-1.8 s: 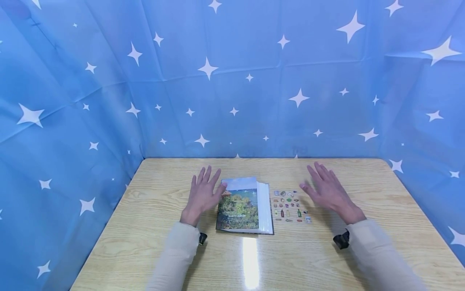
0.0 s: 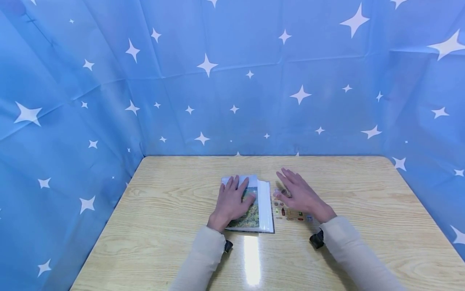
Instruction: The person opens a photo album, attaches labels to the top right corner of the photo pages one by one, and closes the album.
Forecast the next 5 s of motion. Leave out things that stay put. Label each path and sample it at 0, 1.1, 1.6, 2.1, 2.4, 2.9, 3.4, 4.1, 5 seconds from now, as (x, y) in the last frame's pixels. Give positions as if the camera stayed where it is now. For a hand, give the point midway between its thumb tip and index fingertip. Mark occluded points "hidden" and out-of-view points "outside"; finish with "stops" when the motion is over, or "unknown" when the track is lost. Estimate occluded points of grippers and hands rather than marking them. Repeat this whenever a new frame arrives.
right hand: (282, 183) (266, 194) (266, 195) unknown

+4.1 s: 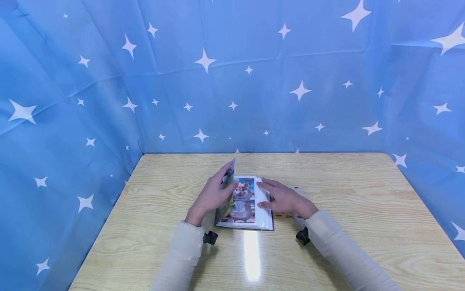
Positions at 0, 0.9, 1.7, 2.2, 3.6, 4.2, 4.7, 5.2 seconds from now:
photo album with landscape cover: (243, 202) (240, 202) (233, 201) (229, 201) stops
left hand: (241, 171) (223, 168) (203, 170) (192, 173) (186, 185) (189, 188) (194, 191) (203, 197)

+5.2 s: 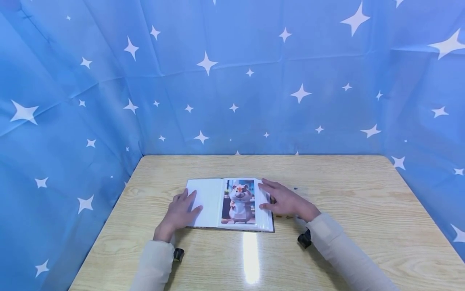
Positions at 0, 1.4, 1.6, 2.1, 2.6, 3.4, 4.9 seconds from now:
left hand: (203, 199) (203, 198) (203, 195) (210, 191) (224, 190) (245, 188) (275, 185)
right hand: (266, 194) (288, 193) (288, 193) (288, 192) (287, 191) (291, 185) (283, 183)

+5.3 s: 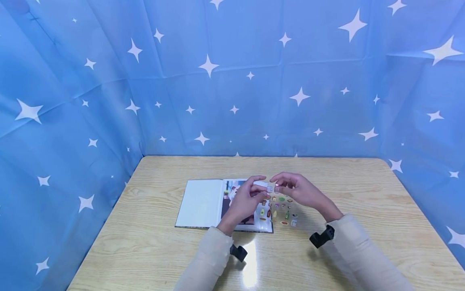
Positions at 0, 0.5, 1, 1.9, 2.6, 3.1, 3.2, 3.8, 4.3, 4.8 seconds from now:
clear sheet of colorful stickers: (278, 206) (275, 207) (276, 209) (277, 213) (274, 215) (273, 215) (273, 215) (276, 214) (284, 211) (289, 211)
small pale sticker label: hidden hidden hidden (273, 194) (272, 195) (273, 195) (274, 195) (279, 193) stops
left hand: (273, 185) (271, 186) (274, 187) (276, 190) (275, 190) (274, 191) (272, 191) (272, 189) (278, 191) (281, 192)
right hand: (280, 186) (278, 184) (275, 189) (277, 190) (276, 192) (278, 193) (279, 193) (286, 190) (288, 189) (290, 190)

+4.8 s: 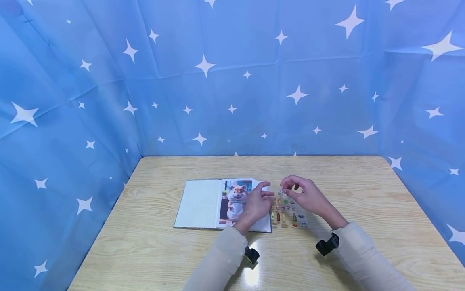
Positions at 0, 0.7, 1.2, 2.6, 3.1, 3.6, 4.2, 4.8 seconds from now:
clear sheet of colorful stickers: (288, 210) (278, 210) stops
small pale sticker label: (281, 192) (283, 193) (282, 193) (270, 192) (266, 189) (260, 185) (253, 183) (250, 183)
left hand: (279, 191) (279, 191) (272, 186) (252, 202) (255, 206) stops
right hand: (288, 190) (289, 191) (288, 190) (276, 190) (273, 188) (266, 184) (258, 181) (256, 180)

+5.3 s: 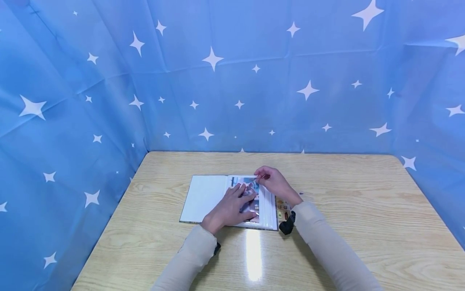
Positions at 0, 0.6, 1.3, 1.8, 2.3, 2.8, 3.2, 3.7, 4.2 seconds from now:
right hand: (262, 178) (260, 179) (261, 179) (261, 179) (263, 178) (265, 177) (266, 178) (268, 183) (268, 190)

